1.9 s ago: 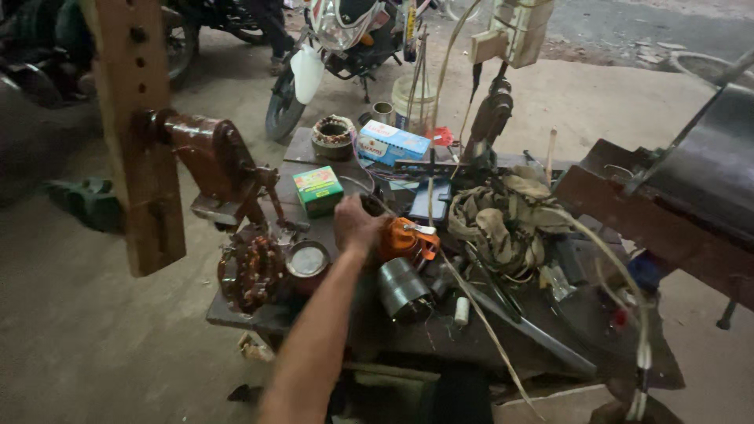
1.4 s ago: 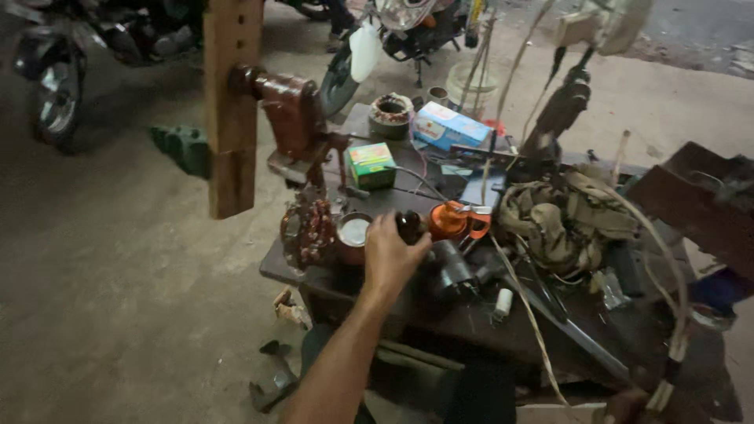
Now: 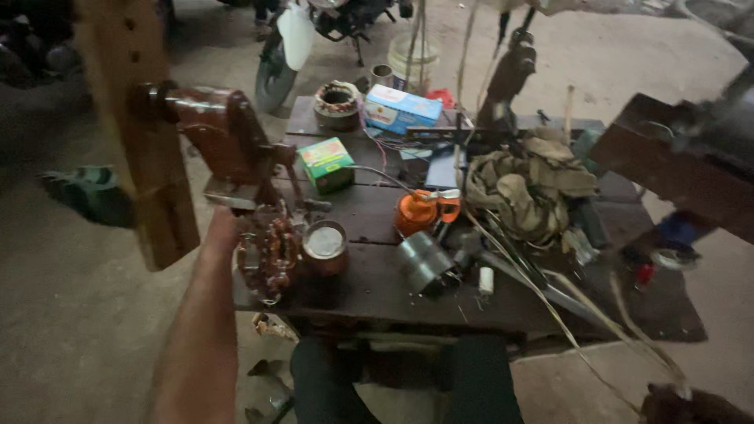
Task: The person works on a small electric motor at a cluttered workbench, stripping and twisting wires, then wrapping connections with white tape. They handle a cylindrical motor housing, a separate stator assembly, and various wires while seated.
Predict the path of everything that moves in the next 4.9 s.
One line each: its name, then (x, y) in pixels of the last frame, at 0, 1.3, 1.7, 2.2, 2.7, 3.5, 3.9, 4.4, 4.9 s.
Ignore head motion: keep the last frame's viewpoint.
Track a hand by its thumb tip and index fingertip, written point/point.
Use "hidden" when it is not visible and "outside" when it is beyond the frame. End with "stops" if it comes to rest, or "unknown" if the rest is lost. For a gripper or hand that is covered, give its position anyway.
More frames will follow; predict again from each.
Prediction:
grey cylindrical motor with white capacitor: (426, 263) (426, 249) (419, 249) stops
twisted off-white power cable: (666, 367) (545, 372) (524, 364) (524, 348) (487, 339) (478, 341) (482, 331) (487, 313) (485, 308)
left hand: (255, 210)/(247, 190) (433, 282)/(390, 240) (431, 280)/(389, 264) (419, 283)/(389, 271) (450, 312)/(458, 305) (434, 316)/(446, 307) (443, 304)/(452, 299) (451, 289)/(451, 297) (449, 286)/(447, 292)
right hand: (664, 366)/(655, 349) (559, 381)/(539, 370) (527, 361)/(518, 350) (525, 349)/(516, 338) (481, 341)/(481, 329) (474, 324)/(476, 313) (480, 317)/(482, 307) (496, 300)/(496, 291) (492, 292)/(493, 282)

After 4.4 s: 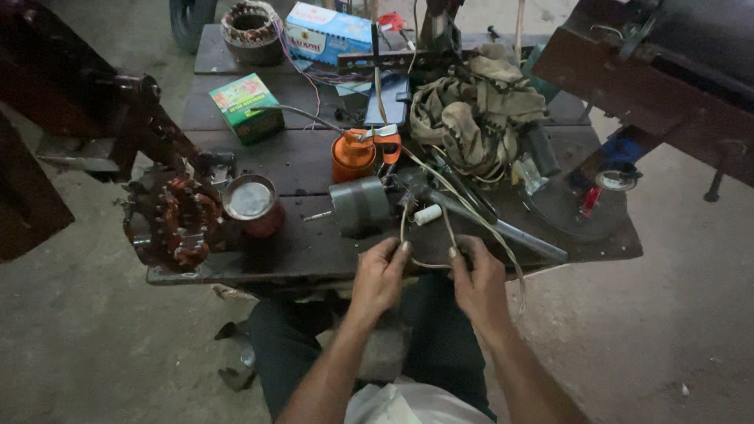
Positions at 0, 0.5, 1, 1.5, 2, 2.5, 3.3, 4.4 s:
left hand: (407, 245)/(408, 253) (404, 243)/(403, 249) (403, 241)/(401, 248) (403, 242)/(402, 248) (406, 243)/(404, 245) (406, 247)/(403, 248) (402, 252)/(397, 260) (401, 247)/(392, 254)

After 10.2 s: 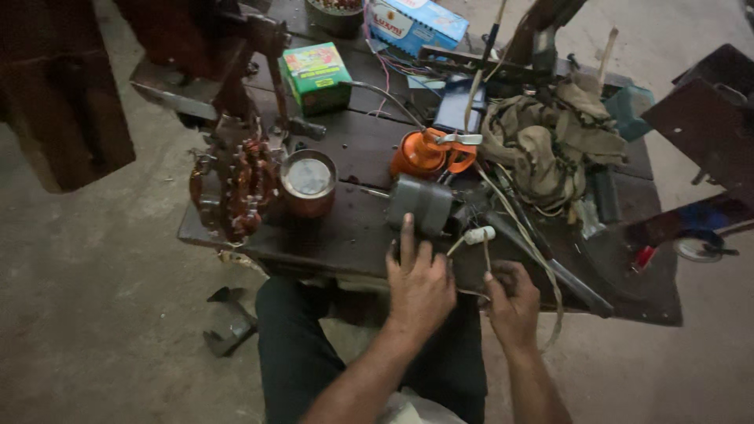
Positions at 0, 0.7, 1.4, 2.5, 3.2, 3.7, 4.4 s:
twisted off-white power cable: (483, 297) (481, 298) (482, 297) (479, 298) (478, 299) (485, 313) (491, 321)
left hand: (448, 269)/(438, 263) (451, 265)/(439, 264) (450, 268)/(440, 264) (448, 270)/(439, 266) (447, 270)/(438, 268) (456, 277)/(445, 273) (464, 290)/(447, 284)
right hand: (488, 274)/(489, 268) (488, 275)/(487, 268) (488, 276)/(487, 270) (486, 275)/(485, 269) (486, 278)/(485, 273) (494, 293)/(493, 284) (500, 306)/(501, 292)

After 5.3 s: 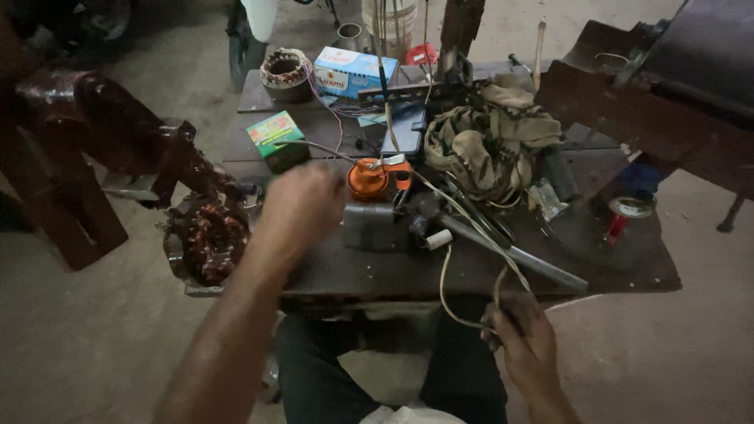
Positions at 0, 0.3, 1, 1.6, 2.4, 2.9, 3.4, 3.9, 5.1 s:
twisted off-white power cable: (485, 326) (492, 333) (493, 334) (489, 333) (488, 344) (715, 330) (699, 308) (529, 323) (449, 358)
left hand: (342, 188)/(330, 193) (327, 227)/(332, 221) (330, 229)/(335, 208) (324, 226)/(338, 191) unknown
right hand: (497, 313)/(495, 300) (504, 319)/(501, 307) (503, 321)/(500, 306) (501, 320)/(499, 308) (501, 329)/(496, 315) (736, 325)/(742, 319) (726, 295)/(723, 291) (547, 328)/(555, 320) (450, 348)/(458, 325)

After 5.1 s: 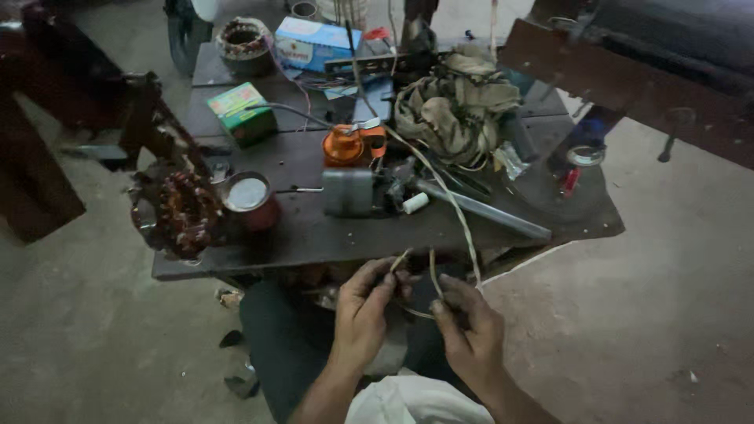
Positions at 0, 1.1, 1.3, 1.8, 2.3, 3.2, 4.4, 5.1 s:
twisted off-white power cable: (438, 313) (421, 322) (421, 321) (424, 308) (423, 306) (429, 305) (434, 297) (438, 299)
left hand: (392, 281)/(403, 268) (391, 308)/(390, 306) (396, 306)/(396, 304) (399, 297)/(398, 298) (395, 279)/(392, 279) (379, 266)/(389, 274) (387, 267)/(393, 273) (390, 268)/(400, 272)
right hand: (438, 304)/(444, 283) (418, 308)/(412, 291) (418, 305)/(409, 300) (421, 296)/(423, 284) (411, 282)/(408, 275) (406, 275)/(404, 273) (418, 267)/(419, 262) (416, 270)/(412, 248)

